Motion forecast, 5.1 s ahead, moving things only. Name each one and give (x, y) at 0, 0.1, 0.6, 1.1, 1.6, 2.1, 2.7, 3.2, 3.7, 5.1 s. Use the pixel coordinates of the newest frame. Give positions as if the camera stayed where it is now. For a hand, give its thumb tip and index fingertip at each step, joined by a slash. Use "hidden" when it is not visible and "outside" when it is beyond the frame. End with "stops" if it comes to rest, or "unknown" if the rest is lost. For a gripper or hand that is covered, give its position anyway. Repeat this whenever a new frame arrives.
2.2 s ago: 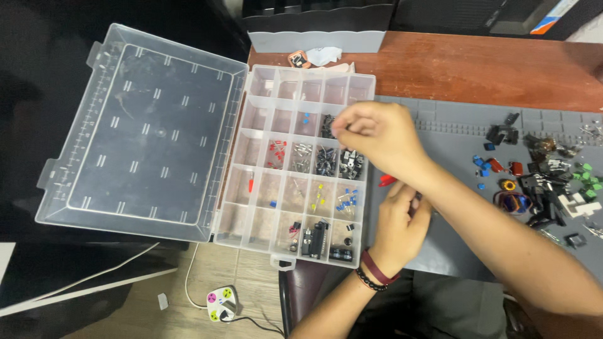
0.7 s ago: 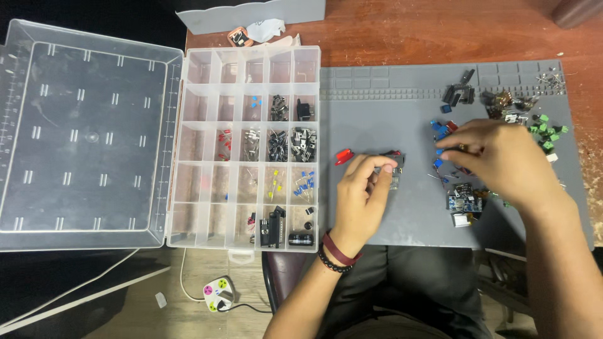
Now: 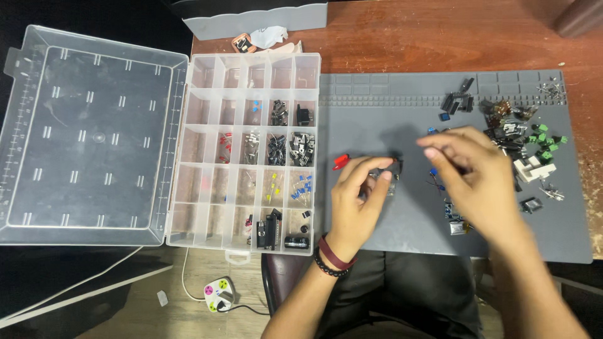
small light-blue disc capacitor: hidden hidden hidden (384, 176) hidden hidden hidden hidden (384, 175) (241, 110)
left hand: (386, 174)/(391, 163) (390, 174)/(389, 155) (391, 176)/(396, 172) (376, 173)/(384, 178) (383, 175)/(388, 182) (389, 181)/(395, 175) (374, 174)/(381, 179) (390, 180)/(393, 169) (376, 173)/(380, 173) (373, 185)/(382, 177)
right hand: (430, 152)/(419, 144) (411, 160)/(405, 153) (397, 175)/(401, 172) (389, 177)/(388, 171) (391, 173)/(390, 175) (398, 170)/(397, 179) (386, 180)/(382, 175) (400, 170)/(397, 180) (390, 175)/(395, 163) (255, 117)/(243, 109)

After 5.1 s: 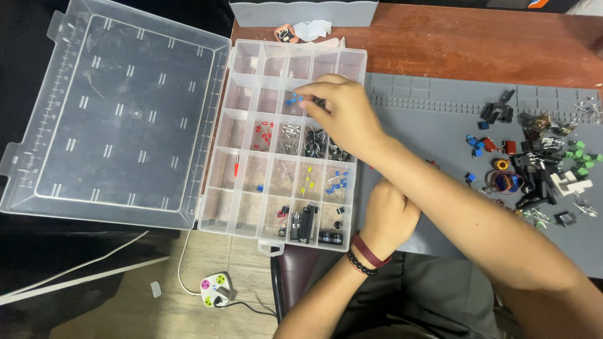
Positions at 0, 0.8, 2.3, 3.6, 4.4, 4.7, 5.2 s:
left hand: (413, 185)/(422, 178) (424, 173)/(436, 175) (444, 180)/(451, 176) (439, 173)/(444, 174) (440, 176)/(444, 172) (446, 179)/(450, 175) (428, 174)/(430, 165)
right hand: (305, 104)/(295, 95) (473, 139)/(483, 136) (446, 177)/(443, 180) (435, 182)/(438, 171) (443, 175)/(439, 174) (444, 182)/(440, 179) (431, 179)/(433, 171)

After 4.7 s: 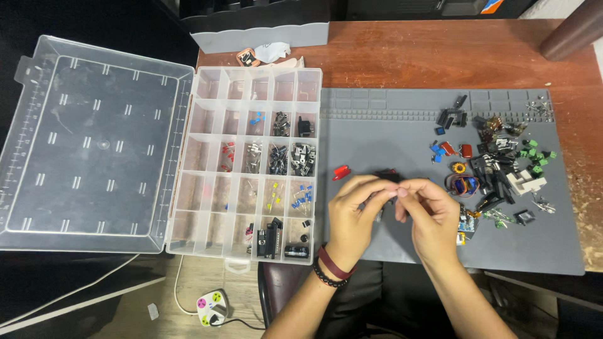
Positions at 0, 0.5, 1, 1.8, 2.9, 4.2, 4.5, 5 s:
left hand: (393, 189)/(395, 184) (380, 184)/(380, 176) (373, 182)/(377, 170) (367, 185)/(375, 175) (380, 184)/(385, 180) (392, 188)/(393, 182) (391, 188)/(392, 187) (388, 189)/(393, 196)
right hand: (400, 190)/(396, 187) (383, 189)/(384, 181) (389, 188)/(381, 189) (262, 121)/(247, 117) (451, 202)/(447, 201) (399, 187)/(397, 187) (400, 189)/(397, 189) (400, 193)/(394, 196)

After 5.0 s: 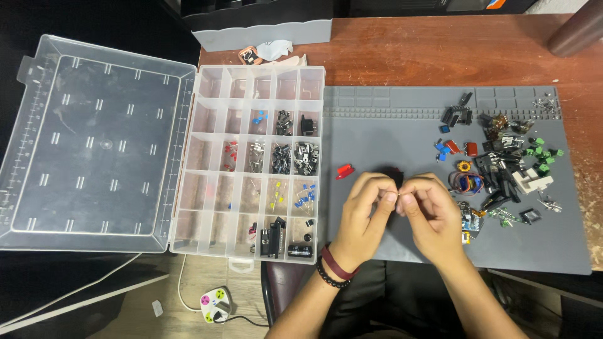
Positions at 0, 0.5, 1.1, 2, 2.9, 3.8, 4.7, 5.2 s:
left hand: (392, 189)/(397, 196) (384, 186)/(387, 192) (397, 189)/(397, 186) (391, 187)/(391, 187) (396, 190)/(397, 183) (395, 193)/(394, 193) (399, 192)/(396, 186) (400, 195)/(394, 198)
right hand: (404, 192)/(398, 195) (392, 199)/(397, 190) (408, 188)/(405, 185) (397, 196)/(400, 184) (406, 190)/(404, 185) (399, 195)/(399, 191) (411, 191)/(405, 187) (410, 192)/(404, 192)

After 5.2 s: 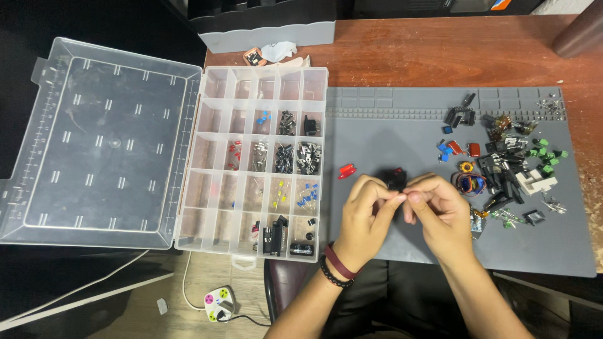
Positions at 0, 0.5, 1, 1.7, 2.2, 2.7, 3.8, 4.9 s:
dark blue LED with wire legs: hidden hidden hidden (413, 192) (423, 178) (308, 192) hidden hidden
left hand: (401, 194)/(395, 197) (404, 193)/(404, 191) (405, 193)/(405, 196) (400, 194)/(396, 197) (406, 240)/(390, 251) (372, 278)/(352, 291) (385, 260)/(364, 274) (391, 233)/(375, 256)
right hand: (412, 191)/(405, 191) (414, 190)/(412, 186) (413, 190)/(410, 188) (406, 193)/(405, 190) (415, 181)/(416, 176) (309, 198)/(304, 191) (355, 212)/(347, 193) (505, 235)/(498, 225)

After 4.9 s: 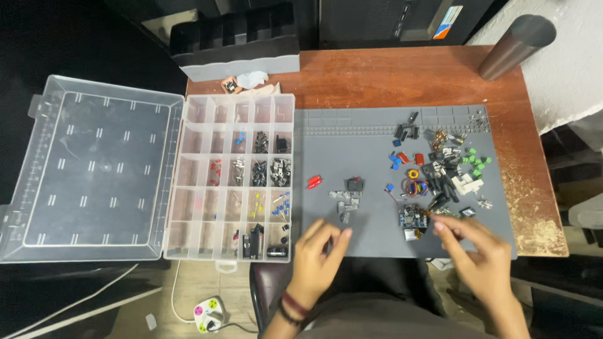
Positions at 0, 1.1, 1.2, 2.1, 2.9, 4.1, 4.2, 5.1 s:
red-brown film capacitor: (419, 159) (419, 159) (422, 155) (356, 205) (374, 210) (374, 212) (374, 213) (358, 220)
left hand: (347, 231)/(335, 251) (335, 180)/(344, 172) (334, 180)/(342, 172) (351, 206)/(355, 199) (359, 222)/(364, 201) (362, 220)/(364, 207) (368, 226)/(365, 207) (349, 213)/(351, 222)
right hand: (439, 228)/(434, 220) (429, 161)/(431, 138) (427, 160)/(423, 147) (361, 204)/(360, 205) (368, 215)/(373, 206) (368, 218)/(376, 215) (369, 218)/(375, 216) (357, 227)/(358, 217)

